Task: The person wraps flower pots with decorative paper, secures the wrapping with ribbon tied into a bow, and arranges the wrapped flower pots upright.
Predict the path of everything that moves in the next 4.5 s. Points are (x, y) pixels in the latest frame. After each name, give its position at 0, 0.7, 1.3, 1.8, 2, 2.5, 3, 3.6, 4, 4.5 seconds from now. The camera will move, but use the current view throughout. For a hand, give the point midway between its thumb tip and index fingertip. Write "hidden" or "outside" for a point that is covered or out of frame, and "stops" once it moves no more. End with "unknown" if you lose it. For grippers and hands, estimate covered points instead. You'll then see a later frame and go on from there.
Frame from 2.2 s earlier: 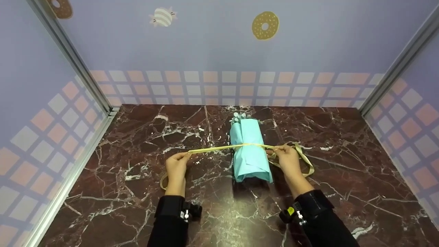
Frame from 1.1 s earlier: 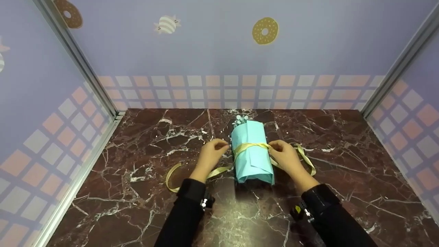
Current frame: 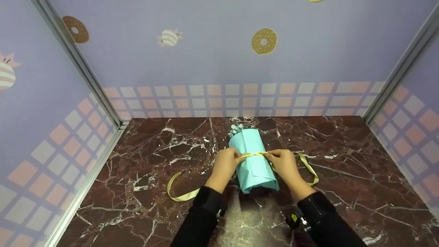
right hand: (263, 151) (265, 152) (267, 153) (268, 153) (267, 153) (267, 153) (268, 154) (271, 157) (271, 157) (274, 159)

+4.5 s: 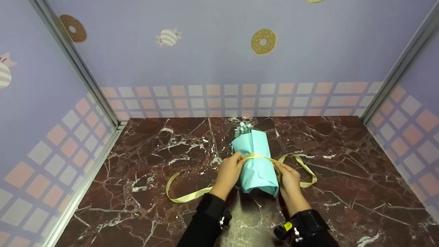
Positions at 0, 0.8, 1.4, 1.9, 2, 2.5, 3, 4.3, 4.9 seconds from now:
left hand: (243, 157) (235, 162) (223, 170) (230, 146) (232, 143) (240, 134) (240, 132) (238, 133) (242, 132)
right hand: (273, 159) (272, 158) (271, 157) (271, 157) (271, 157) (268, 157) (266, 156) (270, 136) (253, 125)

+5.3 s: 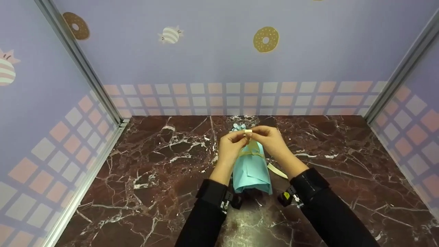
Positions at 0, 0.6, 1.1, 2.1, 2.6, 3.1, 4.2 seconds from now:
left hand: (246, 131) (246, 135) (238, 131) (241, 138) (227, 138) (231, 138) (249, 142)
right hand: (246, 129) (245, 134) (248, 132) (253, 134) (260, 131) (257, 131) (249, 131)

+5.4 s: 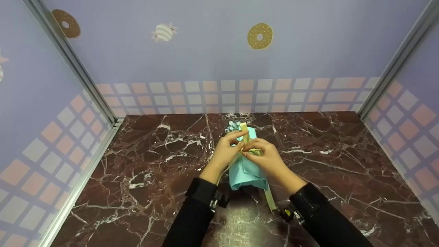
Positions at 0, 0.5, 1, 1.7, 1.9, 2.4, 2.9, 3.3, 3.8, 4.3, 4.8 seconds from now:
right hand: (240, 149) (238, 150) (243, 149) (246, 143) (247, 144) (252, 145) (253, 151) (256, 151) (266, 147) (274, 145) (279, 145)

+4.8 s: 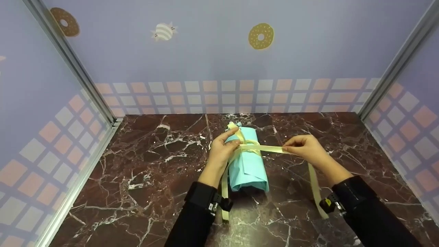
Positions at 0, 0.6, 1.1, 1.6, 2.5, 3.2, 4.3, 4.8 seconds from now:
right hand: (280, 146) (279, 153) (284, 157) (270, 146) (244, 155) (248, 154) (245, 143) (247, 139)

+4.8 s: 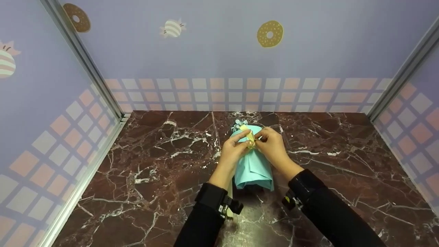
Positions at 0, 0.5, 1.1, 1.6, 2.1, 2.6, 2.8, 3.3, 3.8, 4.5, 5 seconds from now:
left hand: (247, 133) (247, 133) (244, 132) (243, 132) (241, 131) (239, 132) (238, 131) (233, 127) (233, 127) (227, 129) (220, 134)
right hand: (253, 138) (254, 136) (256, 134) (260, 132) (264, 129) (270, 128) (270, 128) (271, 130) (276, 126) (282, 130) (288, 135)

